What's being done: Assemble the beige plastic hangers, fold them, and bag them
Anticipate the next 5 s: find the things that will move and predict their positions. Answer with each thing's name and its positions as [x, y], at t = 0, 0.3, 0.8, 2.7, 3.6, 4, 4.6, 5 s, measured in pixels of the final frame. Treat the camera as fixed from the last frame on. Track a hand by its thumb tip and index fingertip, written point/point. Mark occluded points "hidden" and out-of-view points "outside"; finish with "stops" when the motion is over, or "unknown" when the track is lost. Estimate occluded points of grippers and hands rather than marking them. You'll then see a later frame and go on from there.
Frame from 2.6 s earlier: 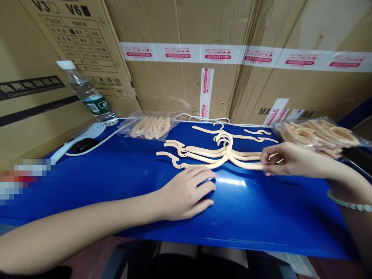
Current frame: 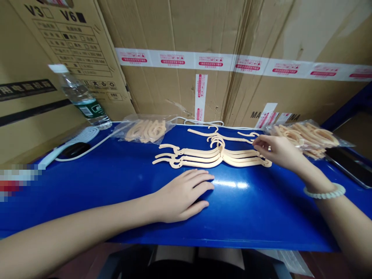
beige folding hanger: [216, 134] [216, 134] [216, 134] [216, 134] [217, 133] [224, 123] [238, 138] [235, 145]
beige hanger end piece: [249, 134] [249, 134] [249, 134] [252, 121] [185, 142] [170, 141] [165, 133] [169, 136]
left hand: [208, 204]/[216, 191] [208, 204]/[215, 191] [207, 203]/[214, 190] [206, 201]/[215, 193] [197, 153]/[191, 159] [190, 144]/[182, 150] [182, 139]/[175, 144] [182, 143]/[176, 147]
right hand: [255, 146]/[254, 147] [256, 144]/[255, 145] [254, 144]/[254, 145] [258, 129]/[253, 130] [235, 140]/[232, 139] [245, 131]/[244, 132] [249, 151]/[247, 150] [245, 155]/[245, 155]

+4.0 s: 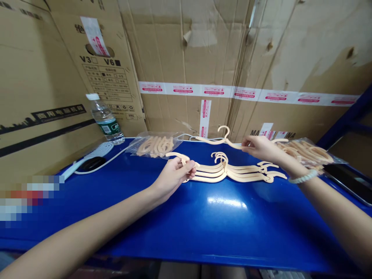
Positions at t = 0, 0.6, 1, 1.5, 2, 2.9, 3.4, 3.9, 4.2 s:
beige folding hanger: [226, 174] [226, 174] [226, 174] [226, 174] [226, 174] [226, 174] [226, 174] [223, 165] [222, 159]
beige folding hanger: [225, 140] [238, 155] [236, 161] [235, 160] [234, 162] [237, 148] [225, 179] [223, 168] [223, 162]
beige hanger end piece: [181, 157] [176, 151] [179, 153] [180, 154] [182, 153] [175, 157] [170, 185] [177, 166] [179, 162]
beige folding hanger: [226, 170] [226, 170] [226, 170] [226, 170] [226, 170] [226, 170] [226, 170] [223, 161] [222, 156]
beige folding hanger: [226, 165] [226, 165] [226, 165] [226, 165] [226, 165] [226, 165] [226, 165] [222, 157] [221, 152]
left hand: [199, 161]/[190, 166] [190, 156]/[184, 160] [190, 160]/[185, 163] [189, 161]/[185, 163] [192, 163]/[186, 166] [211, 198]/[215, 195] [217, 225]/[219, 199] [216, 207]/[217, 186] [216, 198]/[217, 179]
right hand: [245, 148]/[244, 149] [249, 167]/[247, 166] [246, 171]/[245, 171] [245, 170]/[244, 169] [247, 170]/[246, 169] [250, 170]/[251, 166] [246, 187]/[248, 188] [244, 172]/[243, 174] [242, 165]/[240, 166]

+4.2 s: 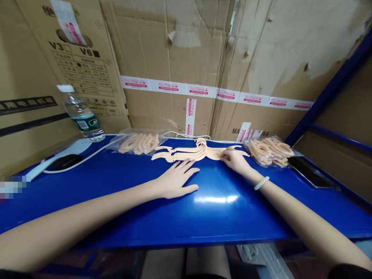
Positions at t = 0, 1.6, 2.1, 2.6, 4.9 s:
left hand: [198, 188]/[200, 171] [191, 191]/[198, 180] stops

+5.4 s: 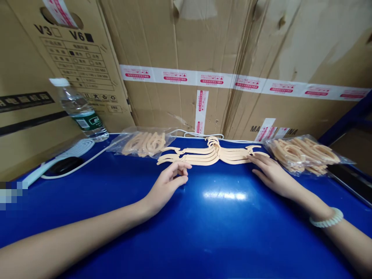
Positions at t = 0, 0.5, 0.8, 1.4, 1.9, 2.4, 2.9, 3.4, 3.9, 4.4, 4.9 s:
beige folding hanger: [219, 158] [223, 156] [238, 140] [217, 157] [217, 158] [216, 156] [220, 168] [216, 195] [210, 195] [214, 192] [215, 193]
beige hanger end piece: [169, 159] [171, 160] [171, 159] [171, 160] [172, 160] [186, 171] [185, 170] [189, 171] [203, 177] hidden hidden
left hand: [189, 177]/[192, 169] [191, 181]/[194, 173] [192, 175]/[193, 163] [194, 181]/[196, 163] [193, 177]/[197, 168] [192, 176]/[196, 167] [191, 175]/[192, 165] [193, 176]/[190, 159] [200, 181]/[193, 168] [206, 197]/[212, 180] [205, 199]/[214, 178]
right hand: [253, 168]/[245, 157] [255, 169]/[257, 171] [266, 166]/[271, 165] [252, 178]/[247, 175] [262, 175]/[245, 166] [260, 176]/[246, 163] [254, 169]/[250, 161] [245, 176]/[242, 164] [230, 206]/[218, 191] [230, 208]/[216, 186] [232, 205]/[217, 186]

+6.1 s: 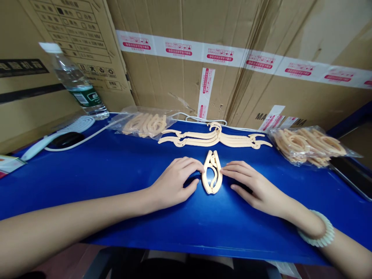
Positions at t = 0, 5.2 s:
left hand: [195, 179]/[206, 174] [190, 203]/[190, 212]
right hand: [232, 186]/[217, 170] [253, 155]/[248, 152]

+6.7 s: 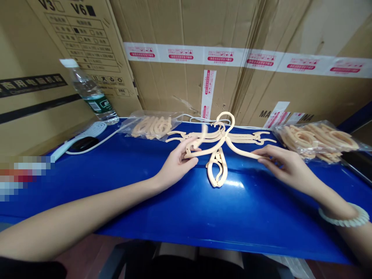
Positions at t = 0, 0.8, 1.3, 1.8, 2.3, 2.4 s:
beige folding hanger: [225, 138] [222, 137] [224, 156] [220, 178] [221, 172] [221, 171]
left hand: [199, 159]/[198, 140] [200, 157]/[203, 147] [199, 153]/[197, 142] [209, 165]/[206, 147] [206, 164]/[201, 158] [208, 167]/[208, 162]
right hand: [259, 159]/[252, 156] [265, 157]/[250, 149] [256, 155]/[249, 150] [241, 175]/[241, 171] [240, 183]/[227, 167] [240, 183]/[227, 165]

